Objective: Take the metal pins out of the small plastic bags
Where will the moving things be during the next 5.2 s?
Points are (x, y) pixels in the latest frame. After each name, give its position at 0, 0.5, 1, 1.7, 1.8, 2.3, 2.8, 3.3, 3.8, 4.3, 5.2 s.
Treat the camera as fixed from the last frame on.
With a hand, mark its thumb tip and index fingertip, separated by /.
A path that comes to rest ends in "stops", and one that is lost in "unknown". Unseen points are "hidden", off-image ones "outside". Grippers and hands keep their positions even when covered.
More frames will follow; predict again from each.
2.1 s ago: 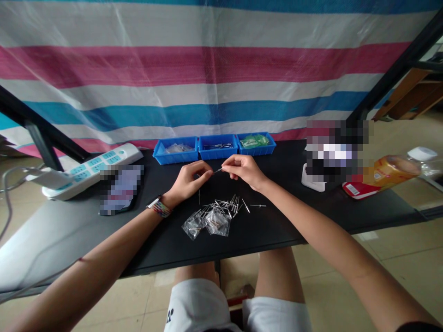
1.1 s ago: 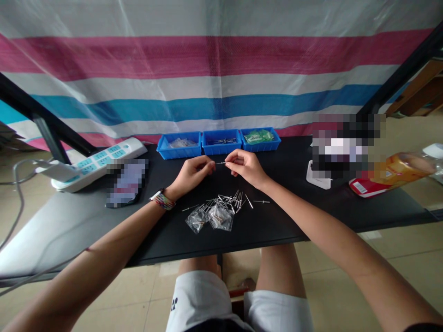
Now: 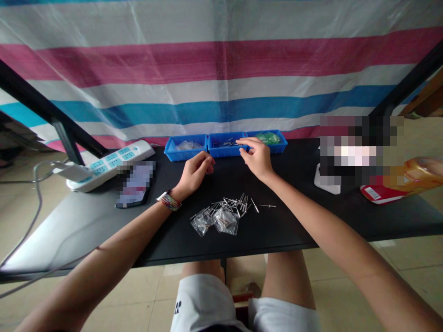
small clear plastic bag: (201, 222) (200, 226) (206, 194) (221, 163) (224, 164) (222, 163) (185, 145) hidden hidden hidden hidden
small clear plastic bag: (226, 219) (226, 219) (226, 219) (226, 219) (226, 219) (226, 219) (226, 215) (230, 187) (226, 168) (223, 169) (188, 144)
left hand: (214, 157)/(212, 165) (215, 159)/(214, 167) (217, 161)/(216, 169) (221, 165)/(217, 165) (222, 167)/(220, 165) (219, 165)/(220, 163) (183, 140)/(183, 139) (193, 149)/(195, 145) (220, 172)/(224, 170) (218, 173)/(223, 157) (187, 141)/(178, 135)
right hand: (240, 149)/(236, 144) (201, 223)/(196, 227) (210, 192)/(204, 192) (225, 163)/(226, 163) (226, 163)/(228, 166) (230, 158)/(228, 164) (229, 229)/(221, 218) (223, 189)/(219, 193) (230, 165)/(225, 162) (225, 170)/(225, 163) (237, 221)/(220, 215)

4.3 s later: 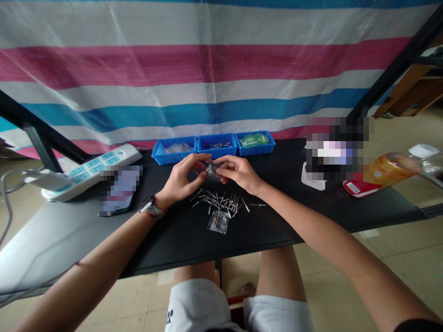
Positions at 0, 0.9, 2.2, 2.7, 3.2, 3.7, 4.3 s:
small clear plastic bag: (213, 172) (177, 148) hidden hidden hidden hidden hidden
small clear plastic bag: (219, 221) (219, 222) (212, 166) (215, 169) (178, 146) (185, 145) hidden
thin metal pin: hidden hidden hidden hidden hidden (210, 182) (220, 178)
left hand: (208, 175)/(212, 159) (175, 145)/(165, 139) (212, 172)/(213, 175) (208, 170)/(213, 167) (178, 147)/(179, 146) (182, 153)/(183, 143) (195, 161)/(197, 156)
right hand: (214, 172)/(215, 165) (229, 222)/(211, 218) (216, 171)/(216, 167) (220, 165)/(218, 158) (209, 198)/(193, 193) (222, 180)/(209, 180) (224, 174)/(220, 179)

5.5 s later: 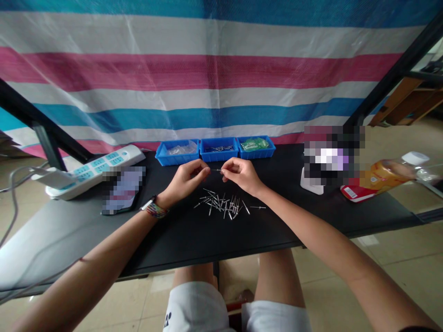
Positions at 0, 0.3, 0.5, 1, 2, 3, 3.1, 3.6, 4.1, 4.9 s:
thin metal pin: (216, 170) (216, 170) (217, 170) (222, 159) hidden hidden hidden hidden hidden hidden
thin metal pin: hidden hidden hidden hidden (213, 189) (217, 169) (217, 169) (218, 170) (233, 155) hidden
right hand: (218, 172)/(223, 172) (219, 169)/(223, 171) (219, 172)/(225, 170) (227, 161)/(230, 162) (221, 189)/(216, 194) (219, 169)/(223, 171) (219, 168)/(223, 171) (220, 171)/(225, 170) (231, 158)/(229, 152) (223, 185)/(220, 188)

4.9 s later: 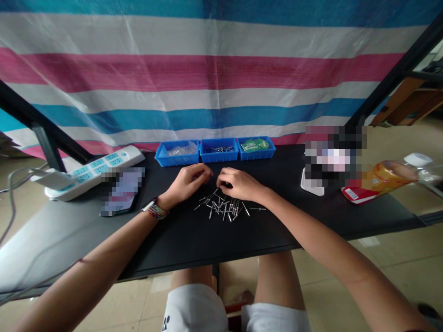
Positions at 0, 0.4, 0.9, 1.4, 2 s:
thin metal pin: (215, 191) (216, 180) (215, 174) (217, 169) (217, 170)
left hand: (212, 173)/(211, 178) (217, 182)/(215, 181) (216, 176)/(211, 176) (215, 175)/(210, 172) (213, 170)/(208, 178)
right hand: (223, 186)/(220, 189) (217, 179)/(218, 174) (216, 176)/(218, 174) (221, 165)/(225, 172) (221, 171)/(225, 171)

